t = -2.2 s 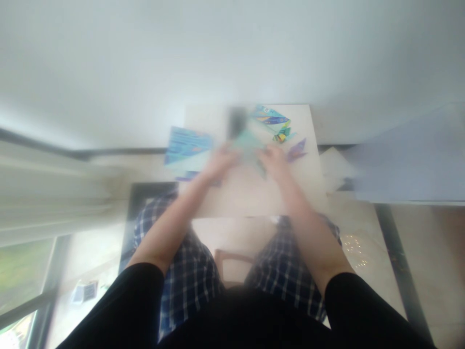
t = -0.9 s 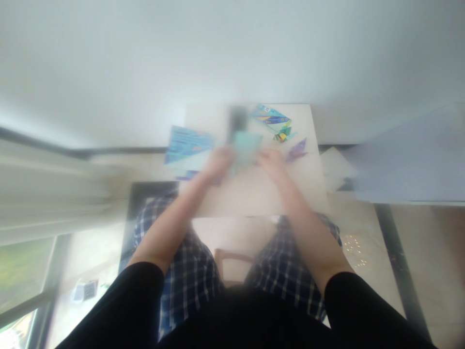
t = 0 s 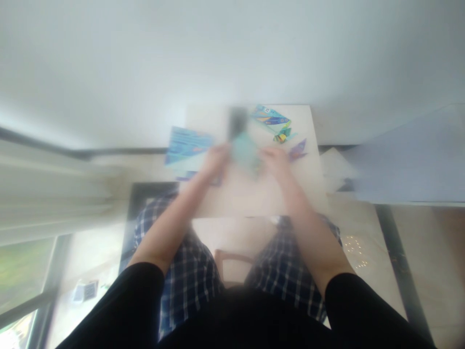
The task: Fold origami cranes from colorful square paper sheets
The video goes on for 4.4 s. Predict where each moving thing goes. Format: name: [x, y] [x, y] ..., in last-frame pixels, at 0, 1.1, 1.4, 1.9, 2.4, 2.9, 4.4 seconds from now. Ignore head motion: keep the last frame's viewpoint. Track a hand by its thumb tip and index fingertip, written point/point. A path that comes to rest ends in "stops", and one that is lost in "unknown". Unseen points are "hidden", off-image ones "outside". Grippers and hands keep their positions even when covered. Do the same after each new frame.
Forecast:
mint green origami paper: [246, 154] [236, 153] [235, 160] [236, 166] [245, 157] stops
left hand: [233, 147]/[233, 150] [238, 161]/[236, 143] [237, 167]/[236, 146] [232, 177]/[239, 154] [237, 168]/[242, 151] [237, 149]/[242, 145] [239, 151]/[242, 141]
right hand: [255, 150]/[256, 156] [246, 163]/[238, 152] [246, 162]/[238, 154] [245, 169]/[237, 160] [252, 160]/[243, 160] [249, 162]/[247, 161] [250, 164]/[243, 154]

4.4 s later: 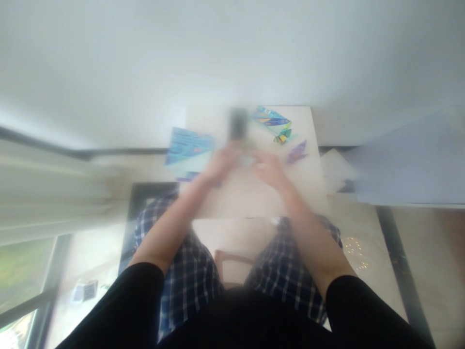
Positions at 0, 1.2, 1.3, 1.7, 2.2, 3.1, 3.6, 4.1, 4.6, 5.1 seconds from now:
mint green origami paper: [246, 158] [252, 160] [255, 161] [257, 166] [257, 165] [257, 165] [252, 164] [251, 164] [249, 161] [248, 162]
left hand: [240, 152]/[242, 142] [240, 154]/[239, 157] [240, 154]/[239, 157] [247, 158]/[252, 156] [245, 160]/[252, 157] [241, 156]/[246, 143] [245, 162]/[248, 143] [246, 160]/[247, 143] [243, 156]/[244, 146] [237, 150]/[243, 146]
right hand: [250, 165]/[243, 155] [251, 156]/[248, 147] [252, 155]/[248, 148] [253, 157]/[250, 154] [252, 156]/[250, 150] [250, 163]/[245, 159] [255, 160]/[248, 150] [249, 160]/[245, 152] [252, 158]/[248, 153] [250, 162]/[242, 154]

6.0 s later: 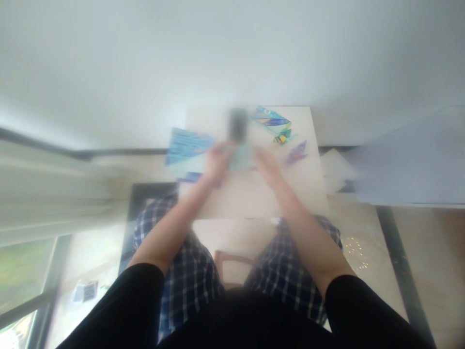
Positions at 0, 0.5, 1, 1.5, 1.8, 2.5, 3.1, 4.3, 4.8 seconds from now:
left hand: [234, 148]/[234, 144] [239, 153]/[237, 143] [236, 152]/[232, 145] [240, 152]/[237, 156] [240, 153]/[237, 156] [239, 155]/[233, 137] [238, 157]/[233, 142] [239, 156]/[236, 151] [243, 159]/[236, 144]
right hand: [250, 152]/[245, 149] [246, 159]/[247, 150] [253, 154]/[254, 147] [253, 153]/[255, 148] [252, 153]/[256, 151] [255, 153]/[258, 147] [253, 152]/[255, 151] [248, 156]/[248, 156] [253, 152]/[253, 154]

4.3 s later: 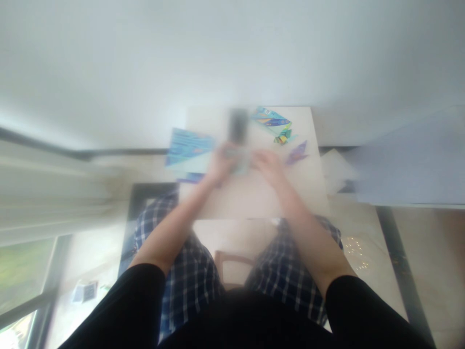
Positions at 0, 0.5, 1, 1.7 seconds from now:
mint green origami paper: [242, 161] [240, 155] [246, 153] [246, 143]
left hand: [239, 156]/[237, 151] [243, 159]/[236, 144] [245, 166]/[243, 152] [239, 157]/[237, 160]
right hand: [249, 156]/[248, 156] [254, 152]/[253, 154] [259, 148]/[259, 151] [256, 149]/[257, 154]

